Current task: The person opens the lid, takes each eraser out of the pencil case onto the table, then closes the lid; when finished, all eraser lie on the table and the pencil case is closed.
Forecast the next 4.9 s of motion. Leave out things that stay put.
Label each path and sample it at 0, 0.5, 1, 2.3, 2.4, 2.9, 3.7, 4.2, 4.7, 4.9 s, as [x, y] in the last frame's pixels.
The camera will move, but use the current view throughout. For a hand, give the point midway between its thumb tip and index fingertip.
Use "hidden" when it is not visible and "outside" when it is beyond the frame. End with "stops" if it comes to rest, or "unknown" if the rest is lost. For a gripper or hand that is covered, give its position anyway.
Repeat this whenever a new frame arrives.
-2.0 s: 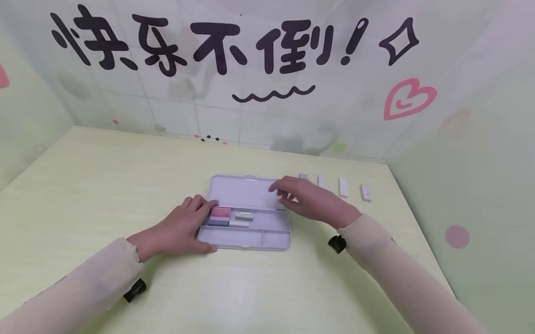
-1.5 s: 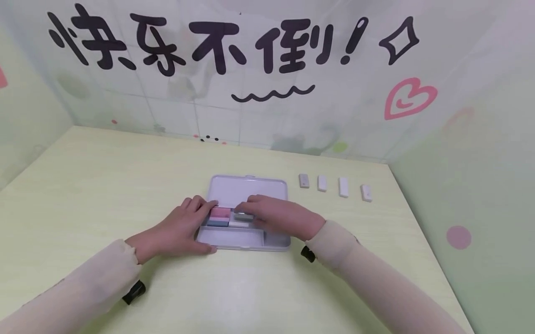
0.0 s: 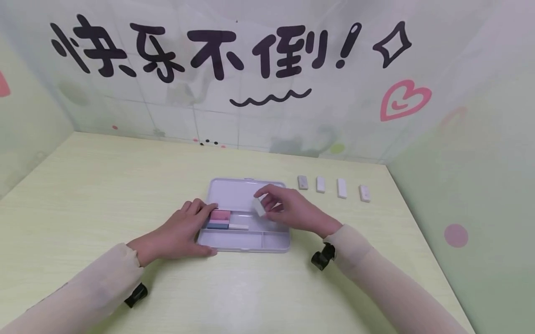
small grey-green eraser: [258, 207] [316, 189] [370, 187] [382, 197] stops
right hand: [261, 210] [318, 190] [371, 187] [387, 199] [388, 199] [371, 187] [253, 225] [235, 229] [241, 225] [244, 223]

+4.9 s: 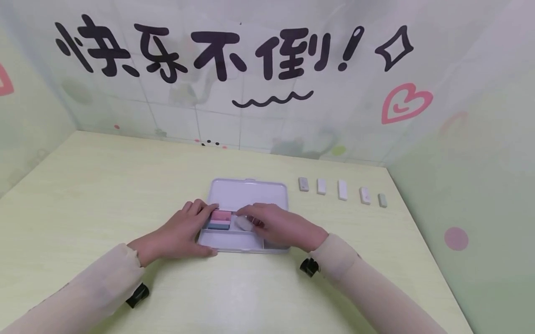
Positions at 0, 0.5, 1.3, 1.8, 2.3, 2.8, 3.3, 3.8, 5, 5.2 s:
white eraser: [244, 223] [259, 216] [307, 210] stops
dark teal eraser: [218, 226] [218, 226] [218, 226] [218, 226] [218, 226] [218, 226] [218, 226] hidden [232, 220] [238, 219]
right hand: [245, 224] [263, 217] [311, 211] [311, 212] [308, 205] [253, 221] [219, 227] [214, 228] [236, 222] [241, 219]

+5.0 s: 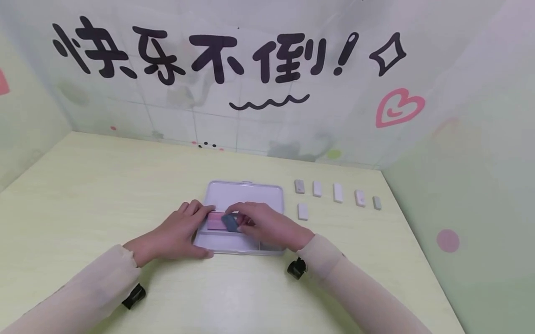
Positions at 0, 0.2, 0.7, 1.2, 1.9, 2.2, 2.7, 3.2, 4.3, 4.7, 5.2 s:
dark teal eraser: [229, 222] [234, 220] [272, 209] [311, 205] [323, 213] [323, 214] [322, 214] hidden [323, 214] stops
right hand: [233, 224] [238, 221] [277, 211] [316, 208] [329, 215] [328, 216] [329, 216] [302, 205] [216, 225] [215, 227] [220, 225]

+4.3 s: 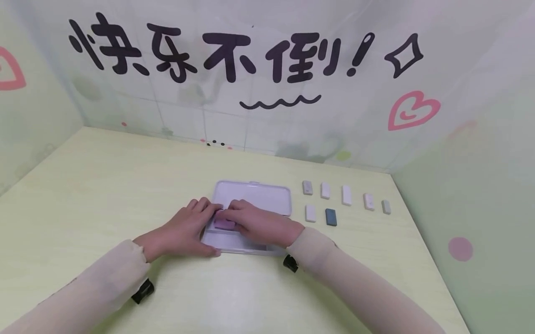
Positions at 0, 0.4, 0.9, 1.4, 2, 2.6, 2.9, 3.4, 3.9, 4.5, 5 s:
lilac-pink eraser: [224, 225] [226, 225] [229, 223] [248, 216] [300, 210] [346, 214] [353, 221] stops
right hand: [224, 224] [223, 226] [228, 224] [249, 218] [303, 214] [348, 217] [355, 225] [355, 227] [356, 217] [275, 211] [236, 218]

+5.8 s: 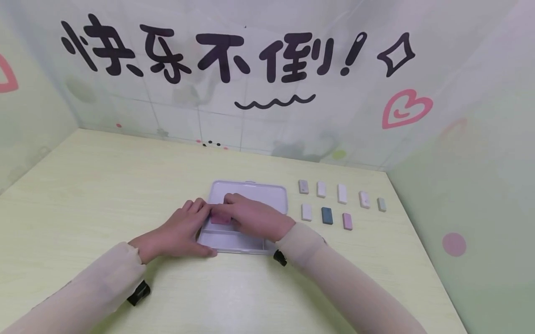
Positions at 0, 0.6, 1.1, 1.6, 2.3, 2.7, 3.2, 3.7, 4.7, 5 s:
coral-pink eraser: [221, 218] [223, 219] [229, 218] [247, 208] [299, 209] [339, 212] [369, 223] stops
right hand: [218, 219] [214, 219] [232, 220] [252, 211] [303, 213] [344, 216] [375, 226] [375, 230] [308, 192] [289, 189]

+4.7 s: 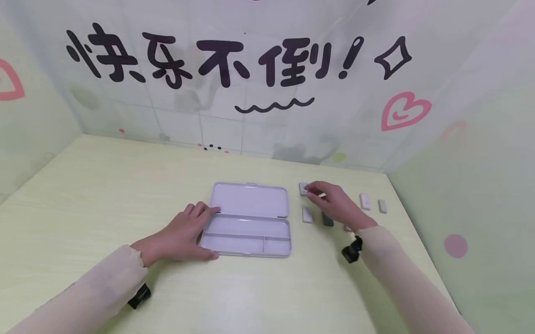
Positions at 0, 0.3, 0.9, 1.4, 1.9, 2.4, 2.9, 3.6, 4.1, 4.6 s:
lavender pencil case: [248, 220] [248, 220] [248, 218] [248, 217] [248, 221] [245, 231] stops
left hand: [219, 233] [219, 233] [218, 231] [213, 224] [215, 226] [215, 233] stops
right hand: [308, 194] [289, 191] [286, 190] [288, 186] [293, 194] [282, 221] [278, 236] stops

